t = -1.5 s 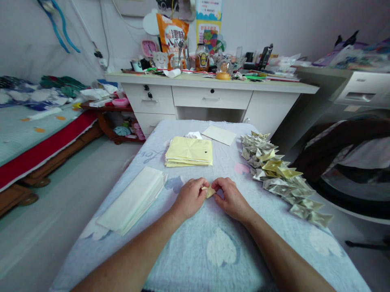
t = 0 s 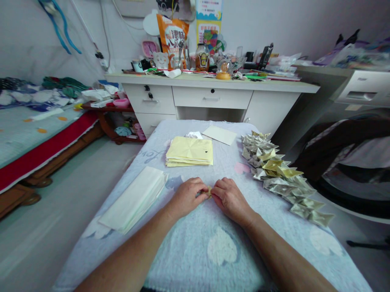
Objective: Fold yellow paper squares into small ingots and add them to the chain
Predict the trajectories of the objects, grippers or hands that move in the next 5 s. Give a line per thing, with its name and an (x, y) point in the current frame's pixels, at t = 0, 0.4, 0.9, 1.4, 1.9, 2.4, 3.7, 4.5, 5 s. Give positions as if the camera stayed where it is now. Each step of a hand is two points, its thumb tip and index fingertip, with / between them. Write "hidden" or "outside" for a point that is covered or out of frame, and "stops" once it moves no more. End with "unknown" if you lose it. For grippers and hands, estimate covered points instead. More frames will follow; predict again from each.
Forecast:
left hand: (209, 196)/(208, 196) (206, 193)/(208, 198) (205, 194)/(207, 199) (204, 194)/(206, 196) (205, 190)/(205, 194) (205, 190)/(205, 193) (201, 184)/(201, 189) (207, 191)/(204, 190) (208, 191)/(205, 190)
right hand: (212, 194)/(211, 197) (214, 195)/(213, 196) (213, 195)/(212, 196) (209, 194)/(209, 197) (211, 192)/(212, 194) (213, 189)/(212, 193) (213, 188)/(215, 191) (213, 188)/(214, 190) (213, 191)/(212, 186)

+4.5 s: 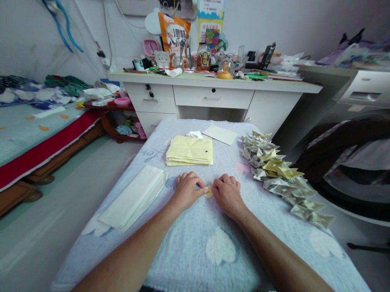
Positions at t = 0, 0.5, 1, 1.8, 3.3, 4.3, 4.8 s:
left hand: (207, 191)/(204, 189) (207, 191)/(205, 190) (211, 189)/(212, 190) stops

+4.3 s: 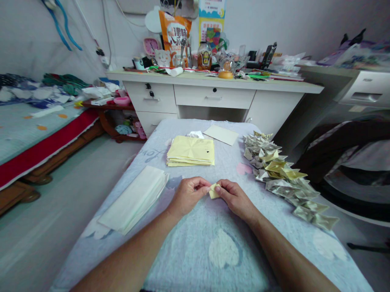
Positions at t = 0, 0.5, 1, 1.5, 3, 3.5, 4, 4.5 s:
left hand: (210, 188)/(211, 188) (214, 189)/(213, 189) (213, 186)/(209, 187) (212, 185)/(210, 188) (213, 185)/(208, 187) (210, 191)/(212, 193) (205, 194)/(210, 197) (210, 198)/(210, 200)
right hand: (214, 187)/(215, 195) (213, 188)/(214, 196) (213, 188)/(213, 194) (212, 192)/(211, 193) (211, 192)/(213, 191) (218, 193)/(216, 194) (219, 196)/(214, 196) (217, 198)/(213, 199)

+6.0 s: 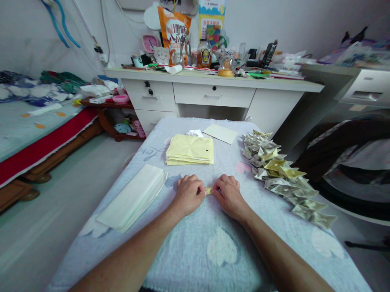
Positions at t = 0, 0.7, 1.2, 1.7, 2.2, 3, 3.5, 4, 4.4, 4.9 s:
left hand: (205, 191)/(204, 194) (203, 190)/(203, 194) (203, 189)/(204, 189) (207, 191)/(207, 188) (207, 191)/(206, 185) (208, 192)/(203, 187) (206, 193)/(204, 188) (205, 194)/(206, 187) (210, 197)/(209, 190) (209, 191)/(210, 193)

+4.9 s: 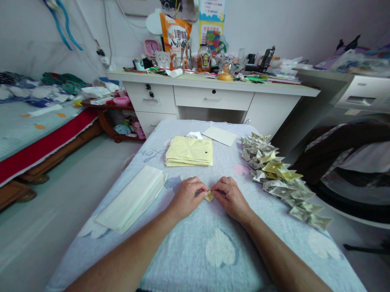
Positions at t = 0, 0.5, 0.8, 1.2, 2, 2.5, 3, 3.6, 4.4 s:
small folded yellow paper ingot: (209, 195) (209, 185) (208, 181) (211, 186) (210, 188) (210, 189) (208, 188) (208, 185) (210, 185)
left hand: (207, 192)/(209, 195) (202, 180)/(201, 182) (199, 175)/(197, 178) (205, 180)/(205, 183) (209, 188)/(209, 191) (206, 183)/(205, 193) (205, 181)/(204, 192) (208, 184)/(207, 189) (209, 187)/(208, 185)
right hand: (213, 191)/(210, 193) (220, 184)/(218, 187) (220, 184)/(218, 186) (211, 190)/(209, 187) (210, 191)/(211, 194) (210, 192)/(213, 197) (210, 192)/(212, 201) (210, 189)/(210, 191) (209, 193)/(207, 187)

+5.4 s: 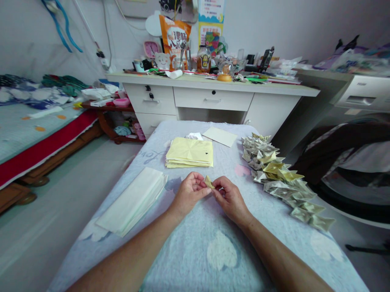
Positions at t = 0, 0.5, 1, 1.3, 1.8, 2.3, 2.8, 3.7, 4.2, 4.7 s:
small folded yellow paper ingot: (208, 182) (208, 184) (210, 185) (214, 186) (214, 189) (216, 189) (224, 178) (275, 162) (284, 168) (276, 163)
left hand: (211, 189)/(204, 180) (211, 187)/(204, 180) (211, 187)/(206, 183) (207, 184)/(205, 181) (205, 184)/(204, 181) (201, 185)/(202, 180) stops
right hand: (212, 189)/(211, 190) (212, 193)/(206, 188) (213, 191)/(211, 190) (220, 188)/(216, 187) (220, 189)/(215, 184) (230, 193)/(227, 189) (235, 182)/(232, 182) (283, 166)/(279, 167) (298, 169)/(292, 167) (292, 161)/(287, 157)

